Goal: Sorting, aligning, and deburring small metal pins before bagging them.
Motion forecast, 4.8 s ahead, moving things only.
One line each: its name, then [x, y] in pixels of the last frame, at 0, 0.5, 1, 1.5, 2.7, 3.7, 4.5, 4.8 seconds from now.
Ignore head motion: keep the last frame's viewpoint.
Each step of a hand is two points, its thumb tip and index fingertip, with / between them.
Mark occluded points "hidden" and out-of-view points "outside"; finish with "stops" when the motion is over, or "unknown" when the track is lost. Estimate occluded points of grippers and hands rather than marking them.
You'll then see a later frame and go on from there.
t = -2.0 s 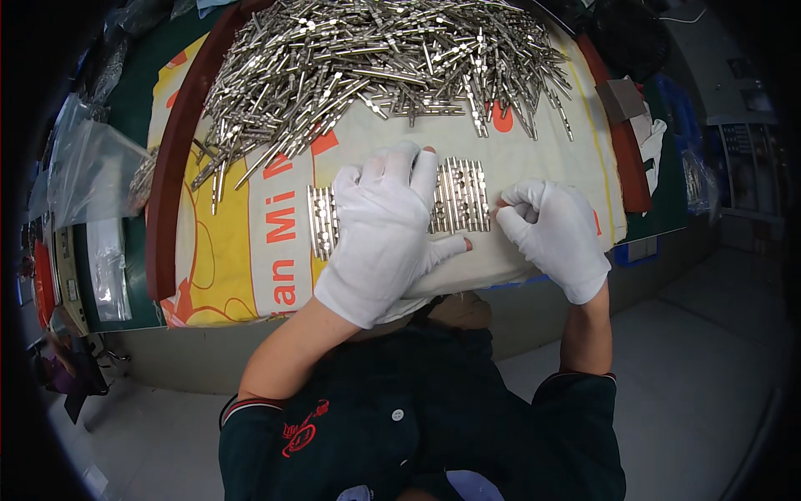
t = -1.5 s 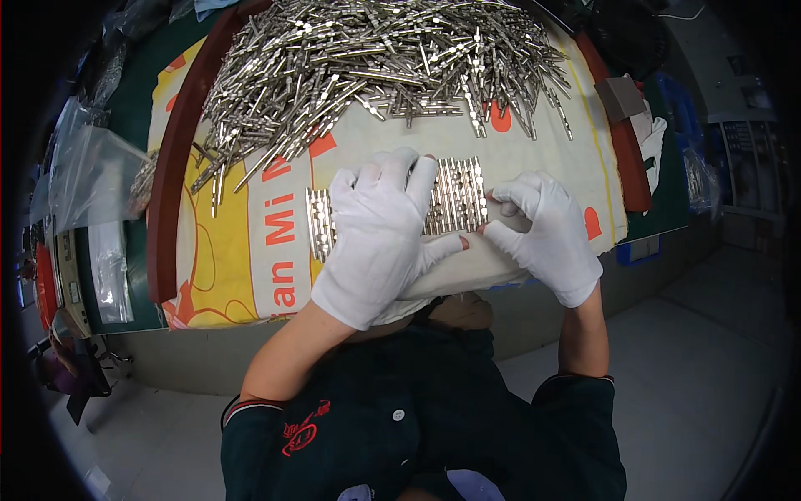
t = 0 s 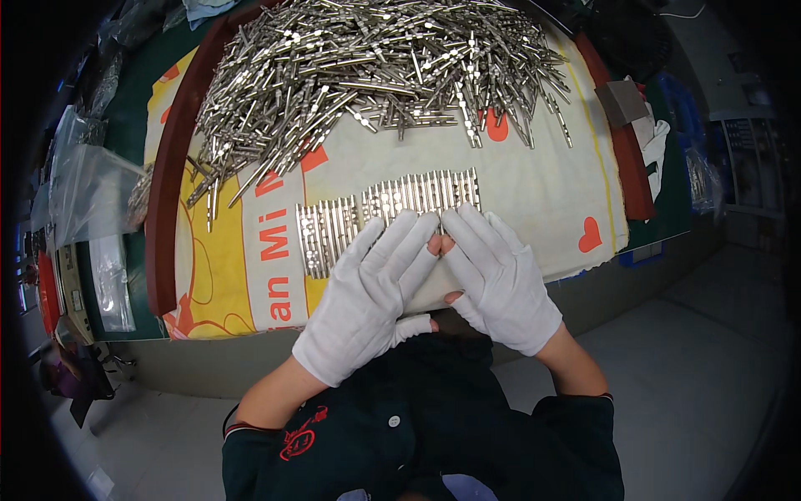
gray-brown sanding block: [623, 103] [623, 103] [623, 103] [623, 103] [629, 98] [517, 175] [529, 164] [519, 169]
right hand: [448, 302]/[441, 242] [456, 296]/[452, 240] [515, 247]/[501, 210] [502, 241]/[480, 206] [615, 119]/[640, 99] [511, 210]/[519, 145] [522, 204]/[536, 143] [515, 212]/[521, 148]

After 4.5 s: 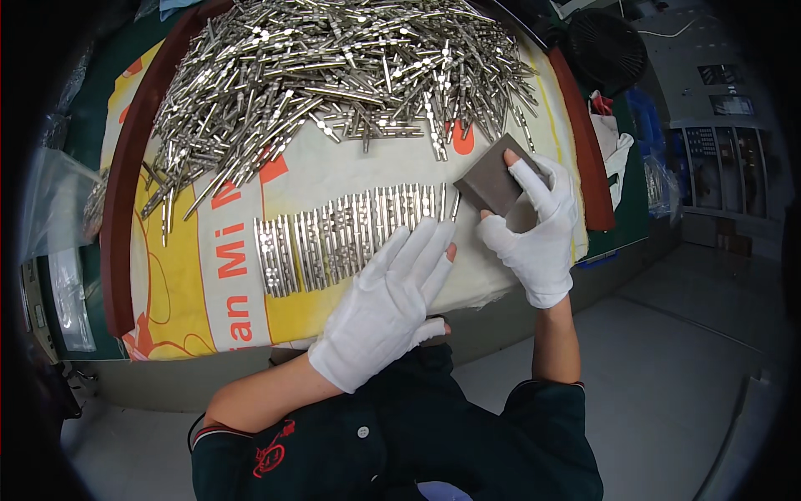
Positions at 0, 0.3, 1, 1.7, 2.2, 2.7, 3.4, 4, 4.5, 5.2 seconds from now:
gray-brown sanding block: [498, 179] [488, 184] [480, 186] [528, 175] [532, 178] [514, 181] [537, 176] [547, 178] [576, 259] [530, 252]
small metal pin: [456, 208] hidden hidden [457, 208] [455, 204] [453, 204] [470, 218] stops
left hand: [440, 332]/[441, 250] [438, 332]/[441, 249] [439, 331]/[438, 247] [438, 330]/[437, 246] [438, 333]/[444, 242] [436, 330]/[439, 240] [424, 271]/[419, 190] [426, 259]/[449, 181] [429, 258]/[447, 251] [430, 257]/[448, 255]
right hand: [487, 217]/[505, 158] [479, 225]/[491, 162] [475, 223]/[482, 162] [516, 206]/[543, 155] [517, 208]/[548, 163] [498, 215]/[526, 160] [512, 209]/[553, 158] [522, 202]/[563, 160] [537, 281]/[588, 239] [509, 290]/[517, 243]

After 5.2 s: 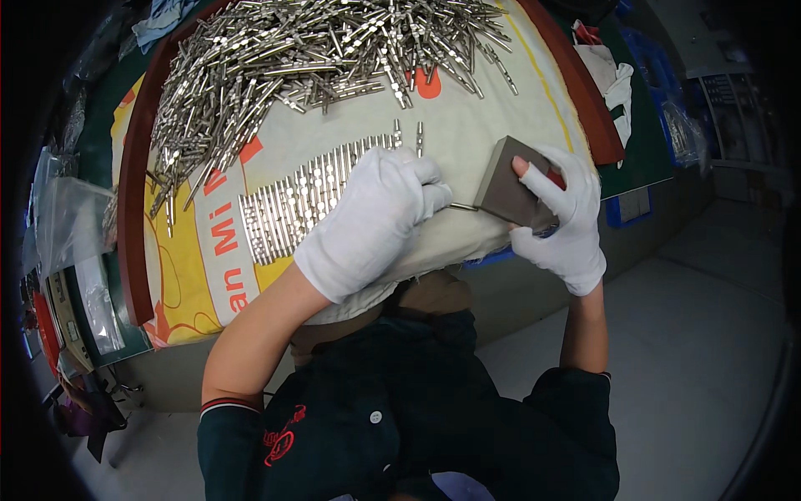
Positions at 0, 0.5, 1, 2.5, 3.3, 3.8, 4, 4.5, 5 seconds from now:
gray-brown sanding block: [514, 184] [525, 173] [528, 188] [593, 75] stops
row of metal pins: [325, 193] [325, 193] [325, 193] [325, 193] [326, 195] [332, 193] [324, 194] [318, 191] [298, 196]
small metal pin: [459, 205] [458, 206] [460, 205] [430, 169] [421, 179] hidden hidden hidden hidden
left hand: [415, 209]/[433, 204] [416, 211]/[435, 205] [421, 211]/[434, 202] [418, 209]/[420, 195] [405, 242]/[408, 226] [301, 262]/[294, 229] [276, 262]/[263, 234] [351, 311]/[324, 224] [315, 314]/[275, 231]
right hand: [511, 236]/[501, 179] [521, 217]/[518, 156] [526, 228]/[528, 166] [579, 97]/[613, 75] [425, 141]/[405, 117] [422, 219]/[400, 121] [420, 217]/[399, 124] [363, 294]/[346, 182] [331, 307]/[301, 214]

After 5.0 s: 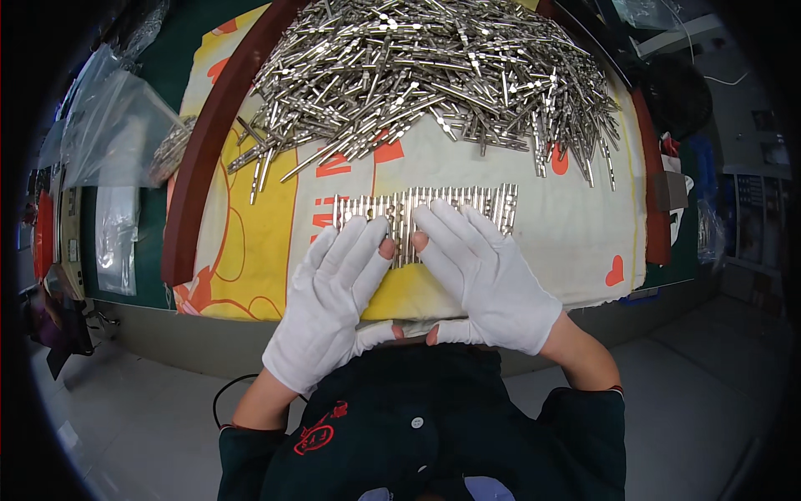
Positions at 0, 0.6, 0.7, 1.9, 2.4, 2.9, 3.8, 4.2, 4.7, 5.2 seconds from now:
row of metal pins: [423, 219] [423, 227] [425, 226] [408, 226] stops
small metal pin: hidden hidden hidden hidden hidden hidden [430, 221] [436, 222] [444, 240] [407, 282]
left hand: [396, 333]/[386, 243] [326, 271]/[310, 236] [326, 271]/[310, 237] [325, 268]/[320, 251] [326, 267]/[320, 250] unknown
right hand: [425, 332]/[421, 237] [493, 261]/[509, 181] [494, 260]/[509, 183] [442, 321]/[448, 207] [433, 313]/[435, 222] [441, 308]/[444, 224] [432, 247]/[437, 185] [435, 250]/[436, 185] [447, 233]/[452, 199] [516, 279]/[547, 223]

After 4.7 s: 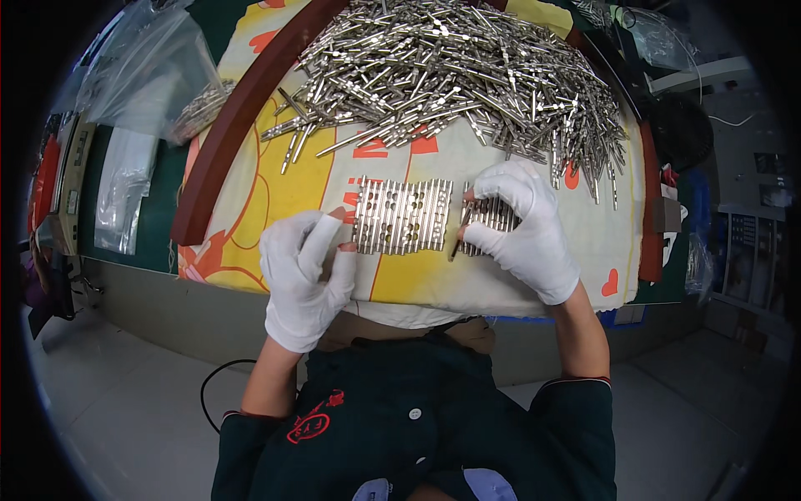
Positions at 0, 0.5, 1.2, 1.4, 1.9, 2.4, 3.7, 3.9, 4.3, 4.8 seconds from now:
gray-brown sanding block: [663, 215] [663, 215] [603, 204] [400, 297] [302, 327] [281, 267] [299, 274] [309, 264] [356, 250] [317, 329]
small metal pin: [459, 235] [423, 269] [308, 254] [302, 267] [288, 307] [281, 329] [312, 318] [320, 325] [310, 300] [304, 296]
left hand: [341, 246]/[339, 220] [411, 279]/[415, 265] [292, 274]/[302, 267] [284, 283]/[298, 275] [276, 321]/[285, 311] [270, 341]/[277, 337] [293, 331]/[305, 334] [301, 338]/[310, 338] [293, 314]/[306, 321] [308, 312]/[317, 332]
right hand: [462, 230]/[472, 198] [526, 274]/[558, 226] [574, 228]/[628, 163] [422, 312]/[377, 242] [337, 340]/[260, 306] [323, 289]/[250, 200] [327, 288]/[271, 231] [336, 286]/[287, 221] [377, 277]/[334, 196] [347, 339]/[287, 292]

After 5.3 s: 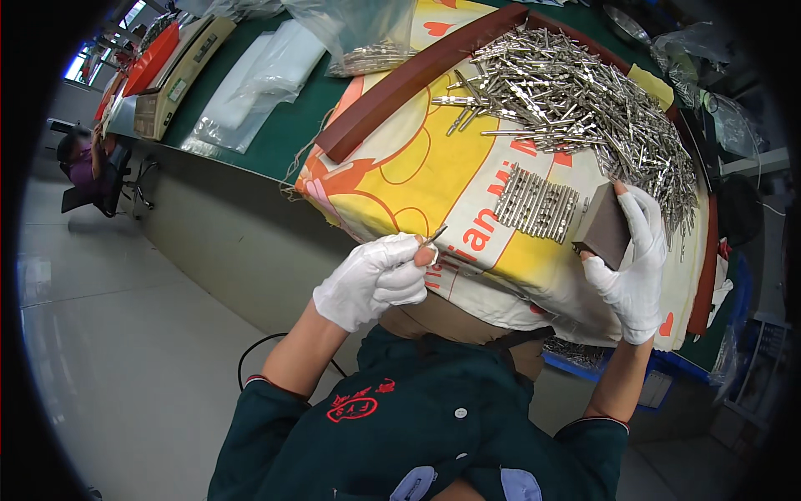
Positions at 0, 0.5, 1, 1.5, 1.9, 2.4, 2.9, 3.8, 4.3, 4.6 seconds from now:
gray-brown sanding block: [603, 227] [508, 241] [685, 232] [712, 248] [697, 247] stops
small metal pin: [433, 237] [470, 279] [467, 281] [452, 232] [434, 212] [484, 176] hidden hidden hidden hidden
left hand: [412, 236]/[416, 263] [461, 274]/[446, 301] [463, 275]/[443, 304] [446, 240]/[441, 235] [427, 226]/[418, 228] [479, 175]/[460, 187] [462, 181]/[472, 174] stops
right hand: [588, 256]/[614, 185] [506, 270]/[500, 206] [660, 246]/[701, 203] [697, 255]/[723, 232] [688, 265]/[707, 228] [571, 287]/[602, 208] [536, 287]/[554, 196] [613, 238]/[615, 232] [614, 236]/[609, 223] [612, 234]/[609, 221]

